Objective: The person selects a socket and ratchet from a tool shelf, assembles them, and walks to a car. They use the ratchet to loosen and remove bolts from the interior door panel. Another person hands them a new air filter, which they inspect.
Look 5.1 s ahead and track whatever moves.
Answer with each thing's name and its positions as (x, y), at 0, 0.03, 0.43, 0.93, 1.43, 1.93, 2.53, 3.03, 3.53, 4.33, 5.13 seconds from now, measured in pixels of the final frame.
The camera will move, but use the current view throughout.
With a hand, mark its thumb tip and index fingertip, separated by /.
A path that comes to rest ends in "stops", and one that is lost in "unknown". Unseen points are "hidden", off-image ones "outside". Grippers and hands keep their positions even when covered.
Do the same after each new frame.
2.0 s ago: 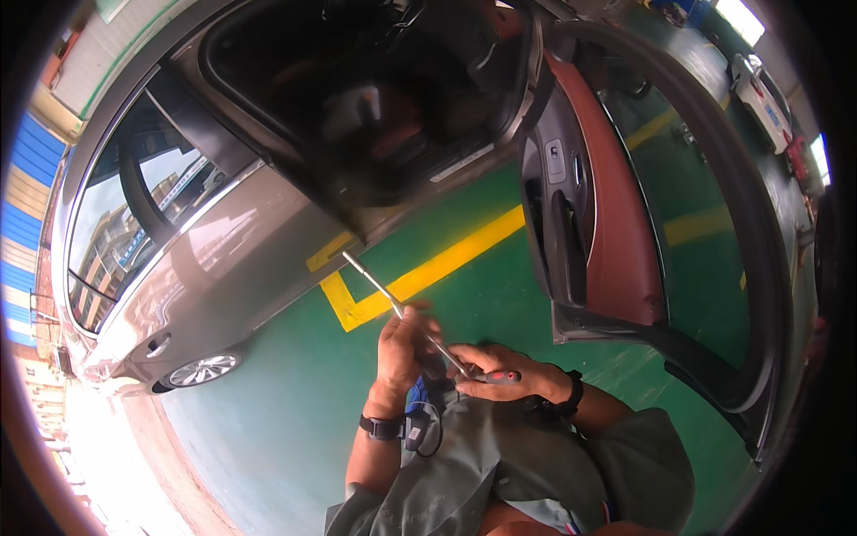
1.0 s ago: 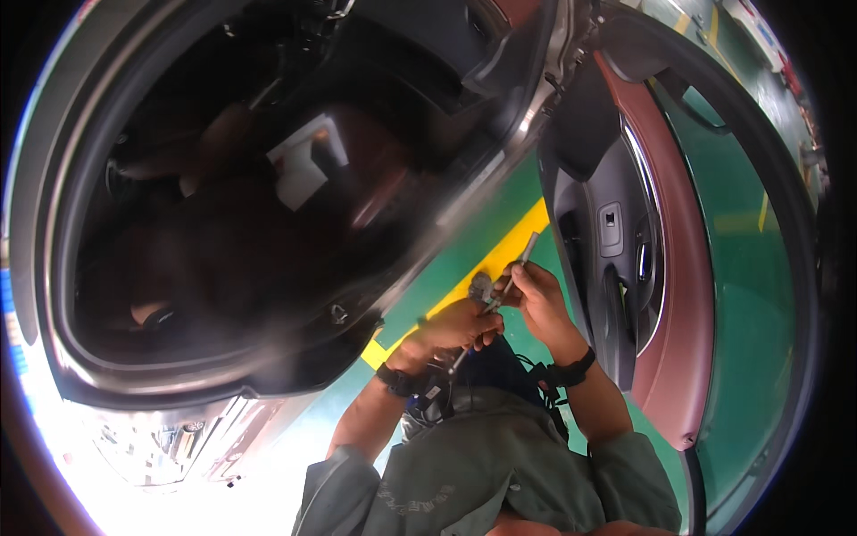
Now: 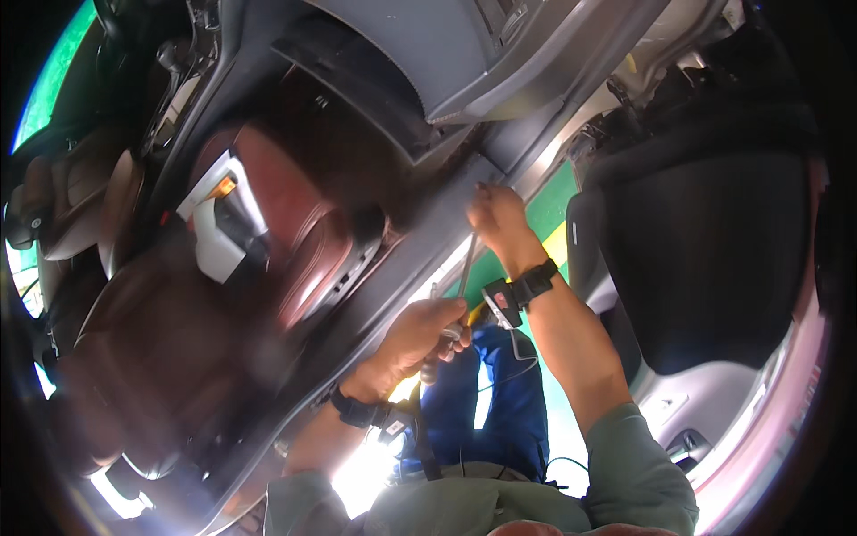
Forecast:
ratchet with long extension and socket: (461, 292) (459, 283) (426, 192) (461, 238) (460, 257) (474, 246) (431, 242) (445, 253) (450, 269) (447, 271) (443, 232)
red-handled screwdriver: (430, 359) (430, 350) (398, 227) (422, 262) (412, 280) (409, 284) (400, 275) (408, 278) (408, 287) (406, 278) (410, 269)
short metal extension with socket: hidden hidden hidden (536, 166) (565, 210) (572, 159) (540, 206) (535, 242) (530, 277) (520, 286) (494, 290)
left hand: (459, 306)/(466, 327) (456, 293)/(463, 314) (421, 198)/(420, 208) (451, 247)/(449, 248) (443, 262)/(439, 279) (434, 264)/(430, 288) (423, 248)/(418, 263) (431, 256)/(423, 271) (434, 268)/(424, 282) (434, 269)/(423, 281) (432, 235)/(423, 252)
right hand: (483, 187)/(479, 188) (479, 179)/(474, 180) (490, 126)/(482, 130) (544, 160)/(531, 161) (602, 189)/(580, 194) (598, 133)/(582, 143) (556, 184)/(538, 176) (555, 225)/(540, 210) (533, 255)/(532, 257) (529, 262)/(531, 272) (498, 274)/(493, 267)

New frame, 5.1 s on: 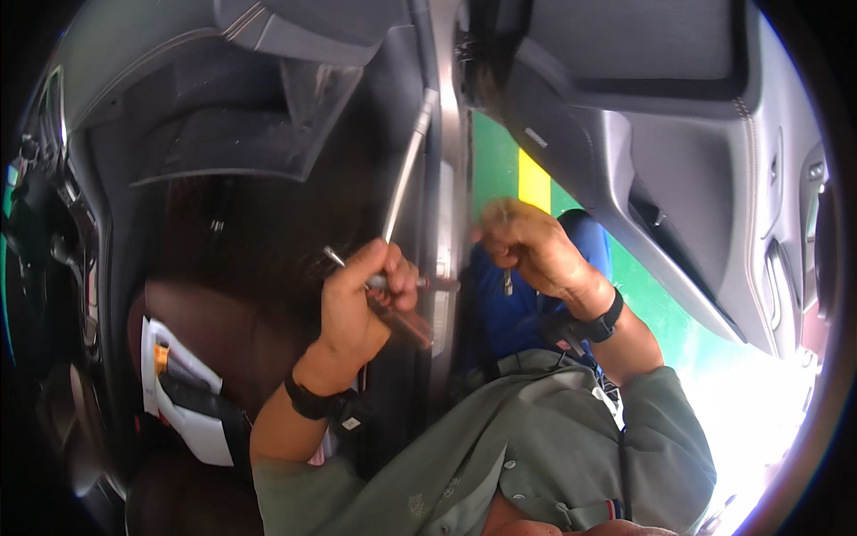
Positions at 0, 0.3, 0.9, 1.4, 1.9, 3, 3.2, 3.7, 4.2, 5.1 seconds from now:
ratchet with long extension and socket: (390, 228) (350, 228) (340, 230) (341, 226) (339, 231) (310, 184) (277, 172) (282, 197) (257, 188) (245, 176)
red-handled screwdriver: (386, 304) (372, 298) (366, 298) (378, 287) (590, 258) hidden hidden hidden hidden hidden
short metal extension with socket: (506, 252) (479, 311) (437, 328) hidden hidden hidden hidden hidden hidden hidden
left hand: (379, 242)/(385, 271) (342, 231)/(349, 252) (333, 230)/(341, 251) (333, 233)/(342, 248) (333, 243)/(338, 258) (297, 264)/(306, 296) (254, 239)/(272, 286) (268, 212)/(282, 250) (281, 215)/(287, 209) (245, 186)/(258, 172)
right hand: (493, 228)/(482, 229) (458, 309)/(447, 308) (432, 335)/(428, 338) (435, 315)/(427, 297) (635, 285)/(620, 266) (605, 285)/(603, 283) (593, 273)/(593, 262) (277, 132)/(272, 117) (223, 131)/(240, 146) (222, 111)/(233, 123)

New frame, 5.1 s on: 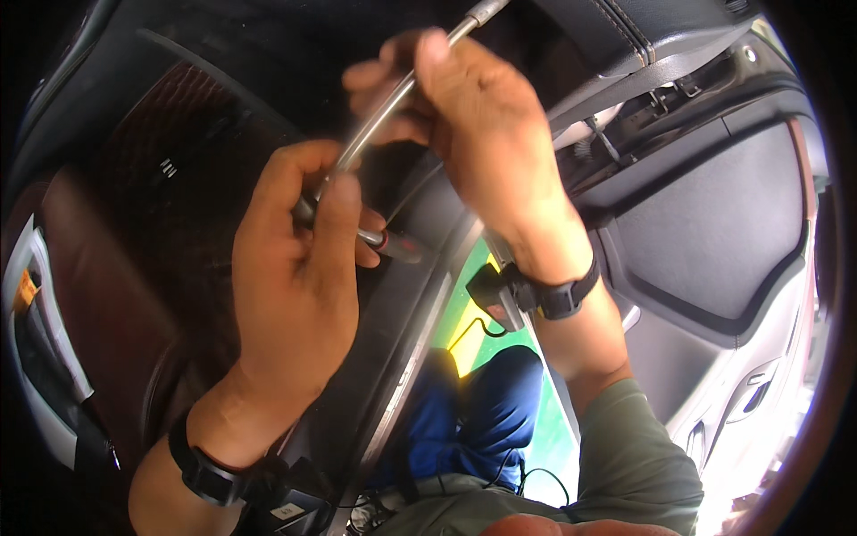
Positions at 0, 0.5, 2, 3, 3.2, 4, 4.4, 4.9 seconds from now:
ratchet with long extension and socket: (348, 158) (351, 151) (380, 133) (355, 165) (350, 165) (358, 173) stops
left hand: (350, 175)/(362, 167) (327, 170)/(346, 152) (370, 131)/(352, 168) (360, 202)/(335, 173) (355, 203)/(328, 177) (353, 210)/(332, 180) (358, 214)/(338, 184) (358, 216)/(336, 183)
right hand: (425, 51)/(386, 75) (395, 286)/(379, 273) (505, 24)/(448, 12) (390, 79)/(375, 86) (399, 75)/(373, 74) (385, 109)/(375, 110) (392, 103)/(379, 107) (413, 86)/(393, 88)

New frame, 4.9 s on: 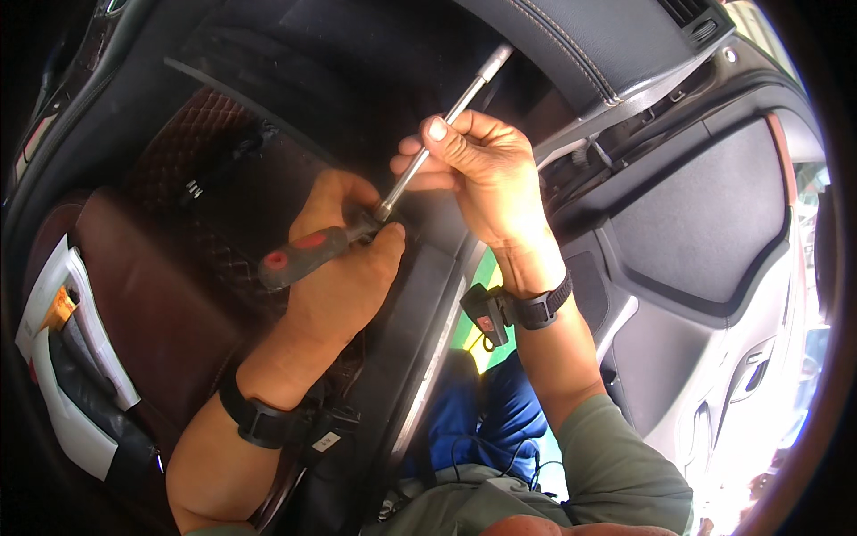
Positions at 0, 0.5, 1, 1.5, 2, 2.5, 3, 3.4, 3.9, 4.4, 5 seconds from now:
ratchet with long extension and socket: (394, 196) (397, 198) (394, 195) (382, 199) (392, 186) (397, 181) (402, 182) (400, 181) (404, 176) (373, 185) (350, 162)
left hand: (391, 230)/(372, 203) (387, 227)/(371, 207) (393, 208)/(377, 210) (363, 182)/(369, 212) (400, 204)/(372, 212) (380, 182)/(387, 216) (383, 179)/(400, 208) (381, 176)/(399, 204) (381, 173)/(400, 196) (352, 181)/(364, 204) (329, 165)/(341, 185)
right hand: (433, 124)/(415, 123) (434, 119)/(418, 128) (436, 119)/(417, 122) (416, 129)/(400, 146) (416, 135)/(403, 138) (492, 75)/(439, 63) (514, 61)/(483, 51) (515, 55)/(478, 46) (519, 61)/(476, 55) (484, 84)/(438, 79) (519, 53)/(503, 42)

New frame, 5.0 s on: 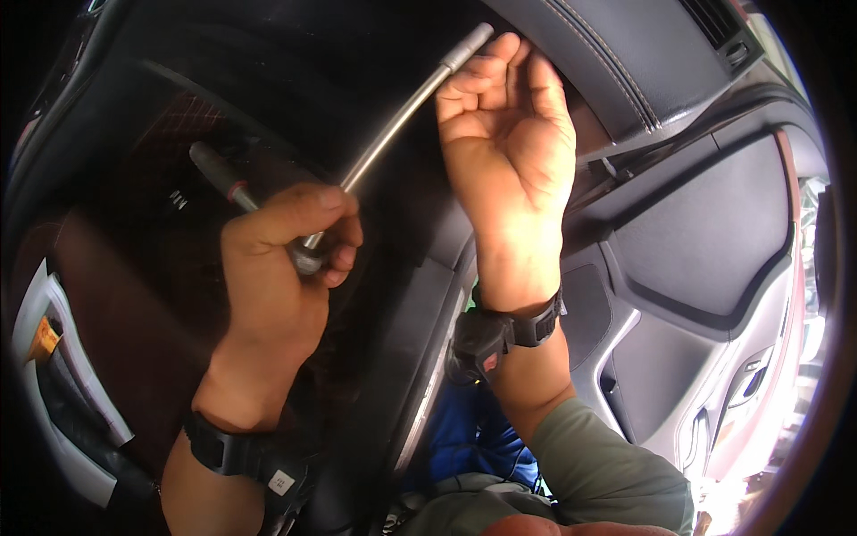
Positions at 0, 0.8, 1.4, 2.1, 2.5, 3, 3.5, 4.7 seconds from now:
ratchet with long extension and socket: (349, 182) (319, 156) (292, 159) (211, 236) (293, 432) (416, 465) (462, 436) (415, 435)
left hand: (326, 187)/(339, 209) (318, 164)/(322, 166) (285, 167)/(290, 169) (210, 254)/(217, 256) (308, 449)/(294, 431) (387, 451)/(368, 439) (439, 410)/(427, 378) (398, 434)/(387, 428)
right hand: (541, 59)/(525, 46) (532, 61)/(515, 58) (426, 335)/(422, 328) (373, 349)/(372, 342) (379, 341)/(378, 335) (527, 406)/(516, 389) (561, 446)/(557, 434) (514, 304)/(453, 301)

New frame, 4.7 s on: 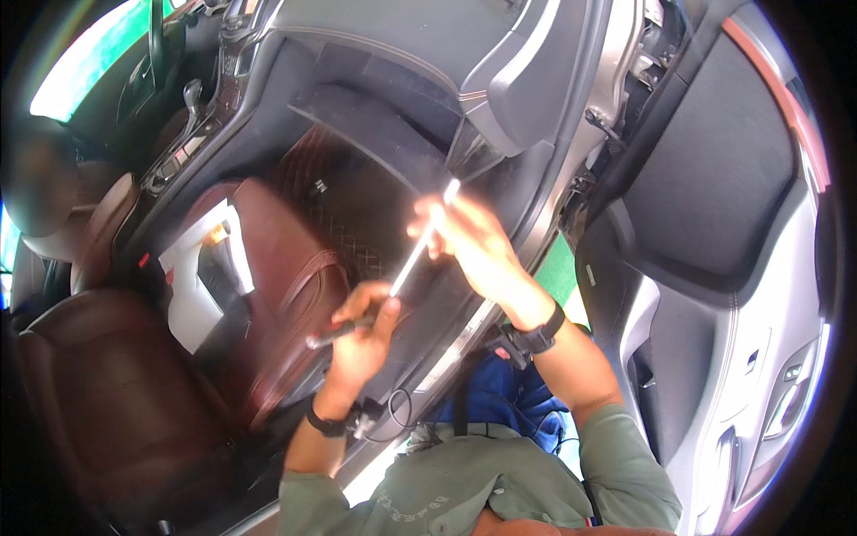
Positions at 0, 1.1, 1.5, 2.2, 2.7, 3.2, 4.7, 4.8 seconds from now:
ratchet with long extension and socket: (394, 291) (396, 228) (398, 239) (427, 391) outside hidden hidden hidden
left hand: (395, 302)/(391, 298) (407, 244)/(413, 218) (388, 241)/(391, 246) (405, 395)/(414, 401) outside unknown
right hand: (438, 208)/(420, 211) (438, 160)/(424, 168) (469, 235)/(460, 227) (503, 407)/(500, 409) unknown

